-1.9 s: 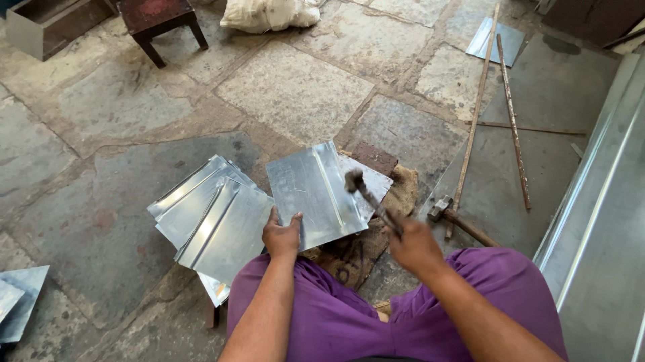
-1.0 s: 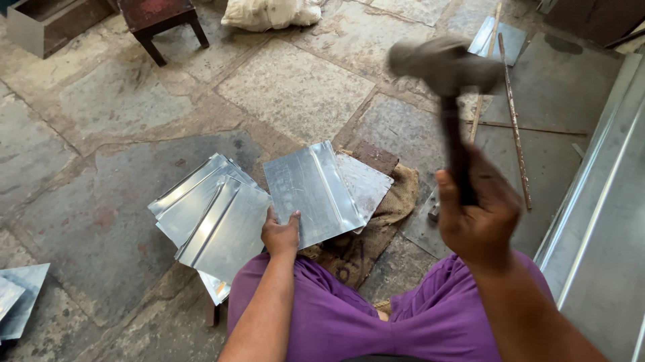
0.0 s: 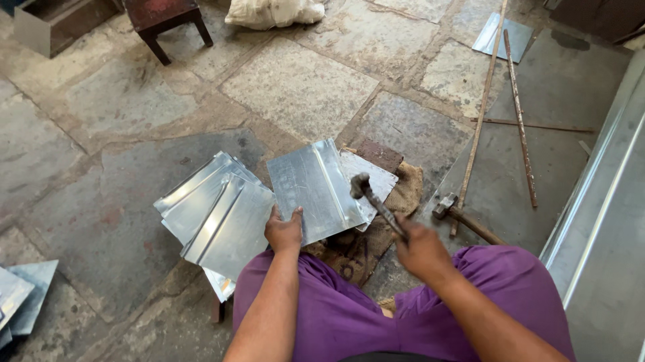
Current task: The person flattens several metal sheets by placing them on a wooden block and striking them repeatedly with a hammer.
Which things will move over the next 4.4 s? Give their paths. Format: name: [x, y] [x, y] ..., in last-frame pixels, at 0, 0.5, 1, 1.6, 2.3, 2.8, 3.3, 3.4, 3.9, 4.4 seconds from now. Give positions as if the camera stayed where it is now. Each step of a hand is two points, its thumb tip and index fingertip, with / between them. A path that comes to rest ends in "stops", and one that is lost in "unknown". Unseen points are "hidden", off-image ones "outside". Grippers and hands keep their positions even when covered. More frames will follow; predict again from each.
ball-peen hammer with dark metal handle: [377, 204] [425, 183] [502, 121] [460, 119] [475, 155] [416, 153] [405, 192] [403, 203] [474, 111] [378, 172]
ridged rectangular metal sheet: [315, 192] [314, 190] [314, 188] [312, 188] [311, 188] [310, 189] [309, 188] [311, 190] [328, 206] [338, 212]
left hand: [300, 208]/[275, 203] [299, 207]/[275, 203] [297, 207]/[276, 202] [296, 206]/[280, 201] [296, 206]/[275, 203] [294, 207]/[272, 202] [294, 208]/[278, 203] [296, 207]/[272, 204] [310, 218]/[285, 203] [319, 221]/[295, 207]
right hand: [391, 233]/[392, 219] [413, 214]/[413, 209] [460, 190]/[467, 174] [443, 184]/[456, 162] [442, 204]/[447, 195] [428, 207]/[436, 179] [415, 233]/[420, 210] [414, 238]/[416, 217] [463, 172]/[485, 142] [392, 195]/[396, 176]

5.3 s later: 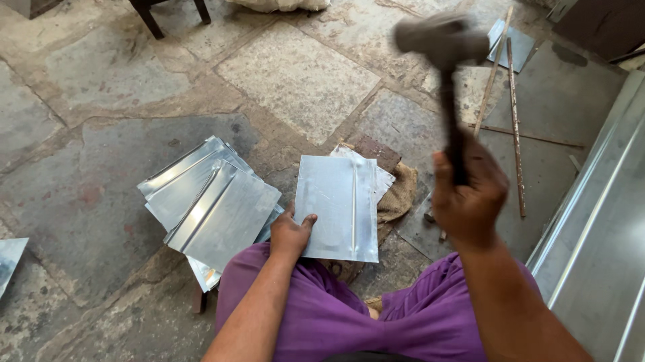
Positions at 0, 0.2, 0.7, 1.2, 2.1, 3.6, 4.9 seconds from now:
ball-peen hammer with dark metal handle: [447, 90] [439, 155] [545, 92] [417, 123] [463, 165] [380, 189] [373, 187]
ridged rectangular metal sheet: [336, 208] [337, 209] [337, 207] [336, 205] [335, 203] [332, 195] [327, 188]
left hand: [315, 217]/[292, 202] [316, 216]/[292, 202] [314, 215]/[293, 201] [311, 215]/[294, 199] [307, 214]/[294, 199] [305, 207]/[295, 195] [305, 205]/[289, 193]
right hand: [437, 160]/[445, 144] [420, 192]/[422, 186] [477, 162]/[484, 150] [425, 174]/[441, 148] [427, 199]/[431, 195] [394, 220]/[401, 200] [393, 221]/[395, 198]

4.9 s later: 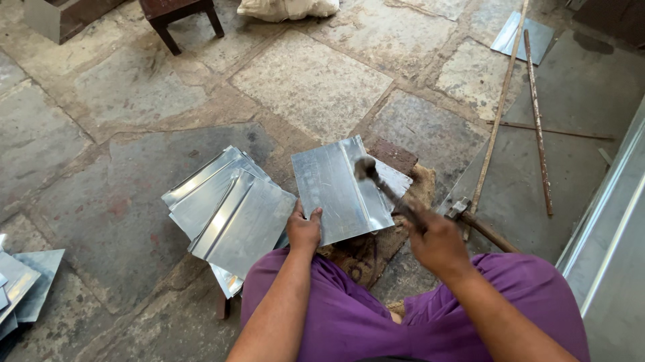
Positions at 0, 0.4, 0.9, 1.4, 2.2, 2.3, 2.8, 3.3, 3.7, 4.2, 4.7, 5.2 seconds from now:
ball-peen hammer with dark metal handle: [385, 189] [451, 180] [448, 146] [416, 168] [459, 194] [411, 211] [390, 227] [442, 218] [457, 222] [507, 132] [418, 148] [469, 106]
ridged rectangular metal sheet: [340, 191] [340, 191] [337, 190] [336, 189] [334, 188] [334, 188] [328, 189] [340, 149] [351, 199] [355, 212] [355, 223] [354, 218]
left hand: [318, 209]/[303, 197] [329, 208]/[305, 198] [325, 206]/[300, 196] [322, 206]/[300, 194] [320, 205]/[298, 195] [319, 205]/[299, 196] [315, 206]/[301, 201] [312, 185]/[307, 180] [292, 190]/[280, 170] [338, 236]/[302, 213] [348, 247]/[306, 218] [341, 231]/[304, 213]
right hand: [406, 222]/[408, 199] [430, 213]/[436, 202] [440, 204]/[449, 187] [427, 213]/[437, 187] [439, 231]/[442, 221] [419, 239]/[416, 221] [414, 255]/[409, 230] [442, 225]/[439, 230] [457, 224]/[446, 226] [485, 189]/[509, 152] [412, 173]/[415, 154] [440, 151]/[449, 133]

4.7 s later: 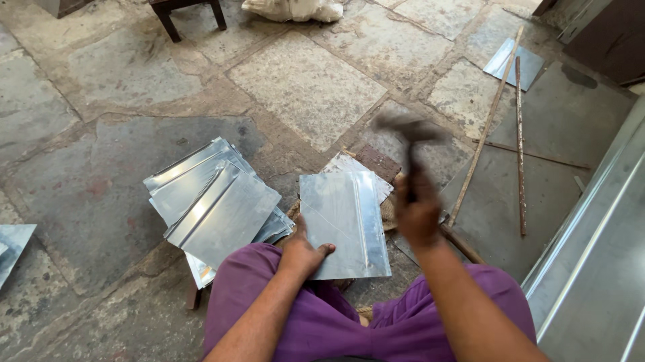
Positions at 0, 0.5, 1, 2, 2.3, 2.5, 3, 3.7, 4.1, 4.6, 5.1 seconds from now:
ball-peen hammer with dark metal handle: [411, 156] [464, 120] [430, 104] [373, 193] [470, 91] [471, 152] [532, 91] [517, 108] [375, 183] [371, 209] [465, 166]
ridged rectangular metal sheet: [343, 224] [343, 220] [342, 217] [341, 216] [343, 215] [343, 216] [342, 213] [338, 209] [337, 208] [339, 208] [331, 204]
left hand: [333, 247]/[295, 215] [328, 231]/[293, 210] [326, 229]/[294, 211] [322, 225]/[304, 221] [321, 223]/[303, 220] [320, 224]/[304, 222] [318, 220]/[302, 221] [314, 217]/[302, 219] [313, 215]/[301, 219] [312, 215]/[299, 219] [308, 213]/[297, 218]
right hand: [403, 179]/[408, 161] [432, 160]/[443, 144] [423, 151]/[434, 129] [382, 203]/[389, 188] [449, 151]/[462, 130] [436, 181]/[441, 169] [473, 148]/[485, 132] [462, 168]/[481, 143] [387, 210]/[393, 186] [381, 220]/[386, 200] [429, 196]/[434, 183]

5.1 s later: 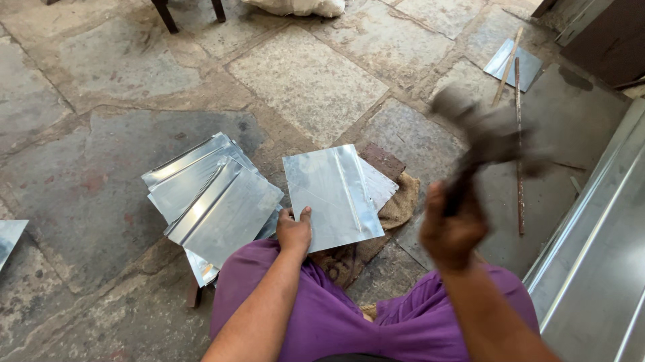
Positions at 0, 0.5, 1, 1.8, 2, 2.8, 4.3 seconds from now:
ball-peen hammer with dark metal handle: [472, 161] [449, 118] [390, 167] [459, 130] [449, 194] [370, 219] [392, 229]
ridged rectangular metal sheet: [331, 198] [330, 197] [328, 197] [323, 192] [324, 193] [320, 189] [242, 199]
left hand: [307, 207]/[296, 212] [313, 209]/[295, 210] [310, 208]/[296, 210] [304, 204]/[291, 209] [305, 204]/[291, 209] [302, 201]/[289, 207] [209, 223]/[210, 223]
right hand: [435, 191]/[439, 177] [433, 175]/[448, 148] [396, 200]/[406, 174] [441, 185]/[454, 164] [403, 220]/[411, 199] [377, 238]/[382, 220] [385, 248]/[393, 222]

